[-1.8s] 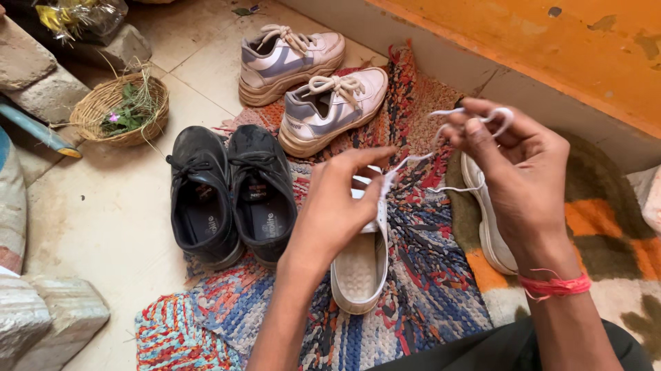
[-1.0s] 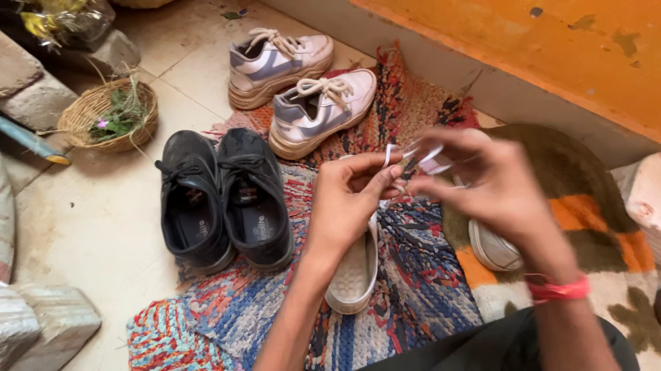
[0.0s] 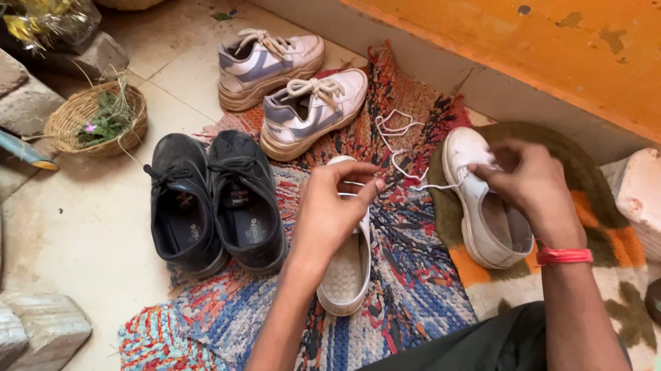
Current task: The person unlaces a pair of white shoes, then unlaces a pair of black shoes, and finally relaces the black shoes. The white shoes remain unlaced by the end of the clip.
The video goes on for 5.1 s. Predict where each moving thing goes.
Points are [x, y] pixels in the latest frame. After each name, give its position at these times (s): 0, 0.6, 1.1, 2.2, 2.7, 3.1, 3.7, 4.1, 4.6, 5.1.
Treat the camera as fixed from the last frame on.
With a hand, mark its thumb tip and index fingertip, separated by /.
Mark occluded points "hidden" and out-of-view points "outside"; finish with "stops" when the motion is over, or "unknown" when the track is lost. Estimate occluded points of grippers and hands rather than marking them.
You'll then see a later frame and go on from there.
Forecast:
white canvas shoe: [482, 201] [483, 203] [488, 200] [415, 237] [417, 238] [421, 241] [428, 239] [432, 233] [432, 233] [415, 235]
white shoelace: [454, 182] [454, 182] [454, 182] [433, 205] [430, 209] [429, 202] [447, 194] [450, 192] [452, 196] [393, 198]
left hand: [380, 184]/[375, 173] [375, 181]/[381, 174] [380, 178]/[381, 173] [407, 215]/[404, 209] [408, 212]/[402, 205] [406, 214]/[399, 202] [413, 209]/[413, 189] [403, 192]/[403, 181] [403, 191]/[399, 180] [348, 169]/[326, 139]
right hand: [472, 174]/[497, 151] [480, 214]/[496, 170] [511, 192]/[503, 163] [424, 216]/[425, 200] [419, 205]/[425, 197] [415, 204]/[429, 202] [414, 192]/[420, 191] [447, 197]/[457, 193] [462, 184]/[441, 163] [423, 208]/[422, 199]

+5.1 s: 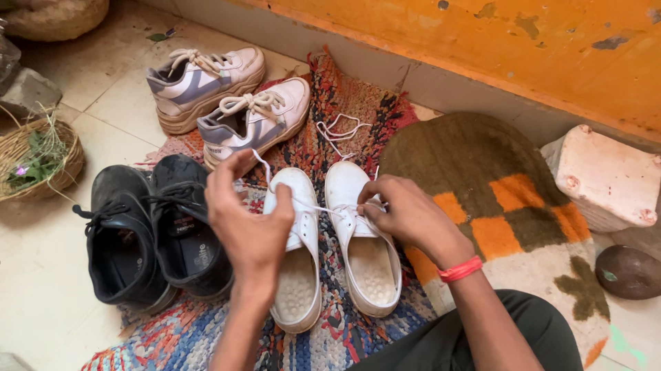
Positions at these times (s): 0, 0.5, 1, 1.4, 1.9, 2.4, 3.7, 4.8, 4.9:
white canvas shoe: [297, 247] [297, 247] [297, 247] [297, 247] [297, 247] [297, 247] [279, 218] [374, 185] [396, 183]
white canvas shoe: [362, 237] [370, 238] [371, 239] [371, 239] [371, 239] [371, 239] [362, 231] [450, 201] [474, 200]
white shoelace: [320, 208] [358, 191] [352, 166] [366, 201] [373, 160] [356, 201] [422, 120] stops
left hand: [276, 183]/[250, 156] [359, 207]/[351, 184] [349, 184]/[349, 168] [389, 211]/[382, 185] [358, 196]/[359, 180] [353, 192]/[356, 177] [355, 232]/[341, 201] [410, 210]/[395, 164] [434, 207]/[426, 162]
right hand: [366, 210]/[365, 201] [371, 177]/[372, 177] [375, 167]/[370, 156] [379, 177]/[379, 160] [431, 145]/[431, 120] [377, 207]/[374, 191] [395, 200]/[398, 177] [477, 203]/[466, 181] [497, 202]/[488, 183]

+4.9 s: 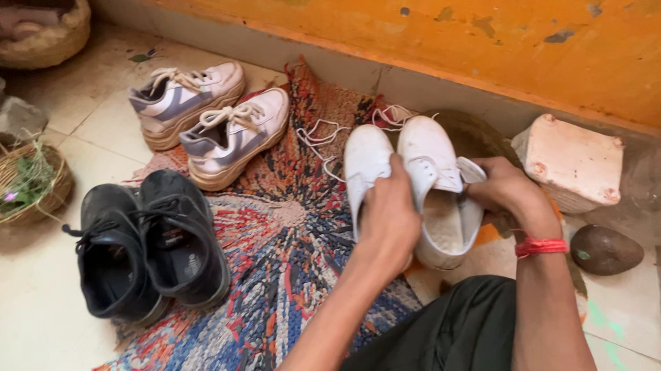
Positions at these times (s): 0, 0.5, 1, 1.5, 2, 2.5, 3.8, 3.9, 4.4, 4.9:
white canvas shoe: [365, 180] [388, 186] [383, 202] stops
white canvas shoe: [437, 191] [449, 191] [439, 192] [428, 211] stops
black lace-up shoe: [116, 255] [116, 255] [116, 255] [87, 251] [86, 245] [123, 289] [147, 246] stops
black lace-up shoe: [183, 239] [183, 239] [183, 239] [195, 225] [190, 230] [268, 271] [292, 255] stops
black shoelace: [165, 212] [165, 212] [165, 212] [165, 212] [165, 212] [165, 212] [283, 220] stops
left hand: [402, 200]/[392, 158] [426, 206]/[424, 177] [374, 218]/[367, 192] [172, 219]/[150, 222] [147, 261]/[142, 257] [226, 299]/[208, 291] [269, 224]/[273, 217] [262, 223]/[266, 214] [274, 236]/[271, 230] [273, 239]/[268, 230]
right hand: [465, 191]/[456, 174] [470, 196]/[463, 178] [440, 176]/[443, 141] [221, 237]/[238, 212] [201, 246]/[215, 226] [283, 273]/[297, 253] [302, 224]/[302, 213] [306, 219]/[304, 210] stops

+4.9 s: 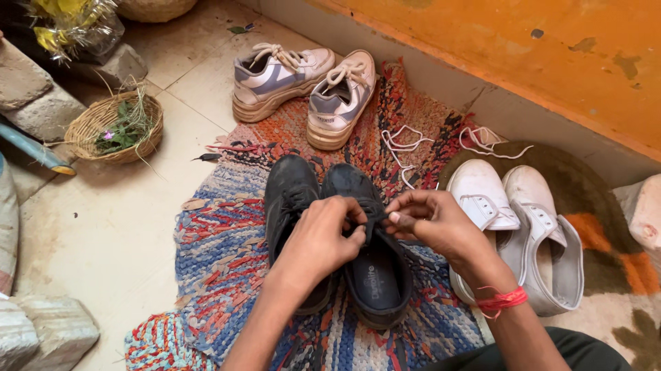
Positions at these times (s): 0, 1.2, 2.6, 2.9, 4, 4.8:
black shoelace: [373, 216] [366, 217] [368, 214] [366, 212] [358, 206] [370, 213]
left hand: [363, 230]/[358, 220] [346, 213]/[340, 204] [363, 233]/[348, 219] [364, 227]/[350, 209] [335, 187]/[309, 168] [371, 234]/[355, 214]
right hand: [393, 217]/[389, 212] [402, 228]/[400, 217] [381, 232]/[392, 220] [389, 216]/[390, 208] [377, 212]/[381, 198] [385, 209]/[391, 191]

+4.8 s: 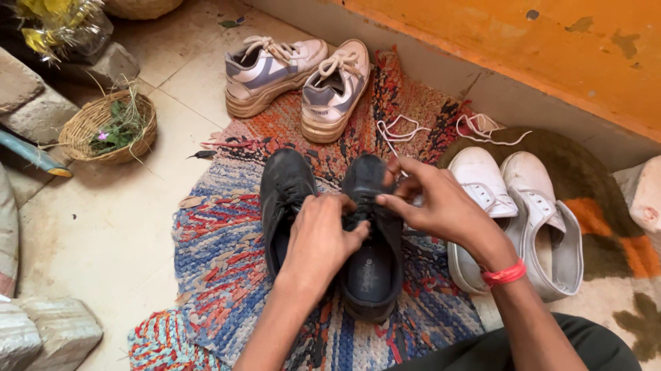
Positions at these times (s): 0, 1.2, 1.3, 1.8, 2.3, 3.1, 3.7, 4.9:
black lace-up shoe: [370, 237] [373, 235] [376, 231] [377, 232] [376, 221] [379, 223] [377, 224] [380, 232]
black shoelace: [366, 206] [372, 194] [368, 190] [373, 199] [409, 172] [389, 183] [359, 187] [388, 199]
left hand: [366, 227]/[350, 208] [363, 204]/[358, 196] [370, 204]/[364, 190] [369, 215]/[350, 185] [352, 230]/[337, 188] [362, 225]/[348, 178] [335, 176]/[341, 177] [351, 229]/[355, 221]
right hand: [379, 202]/[386, 184] [386, 189]/[380, 183] [377, 190]/[372, 183] [394, 198]/[385, 192] [449, 140]/[447, 139] [411, 165]/[405, 156] [406, 158]/[399, 124] [391, 170]/[407, 153]

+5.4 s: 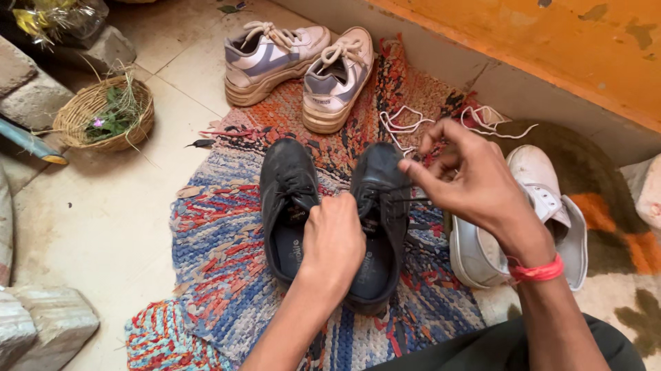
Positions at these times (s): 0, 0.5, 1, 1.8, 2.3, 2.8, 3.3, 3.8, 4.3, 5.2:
black lace-up shoe: [379, 227] [383, 227] [380, 226] [377, 230] [373, 235] [381, 238] [382, 240] [385, 236] [394, 233] [382, 229]
black shoelace: [395, 194] [396, 191] [406, 184] [441, 187] [327, 189] [380, 199] [375, 206] [386, 188] [391, 197] [376, 199]
left hand: [345, 215]/[346, 217] [348, 214]/[347, 218] [345, 215]/[345, 218] [356, 221]/[345, 219] [299, 139]/[306, 156] [353, 222]/[357, 204] [353, 217]/[352, 221] [367, 230]/[352, 221] [378, 233]/[359, 216] [360, 187]/[351, 192]
right hand: [404, 168]/[427, 155] [418, 160]/[440, 190] [442, 176]/[460, 176] [504, 152]/[501, 141] [395, 158]/[393, 143] [402, 190]/[397, 182] [379, 193]/[386, 196] [403, 166]/[395, 183] [408, 169]/[401, 171] [386, 222]/[399, 184]

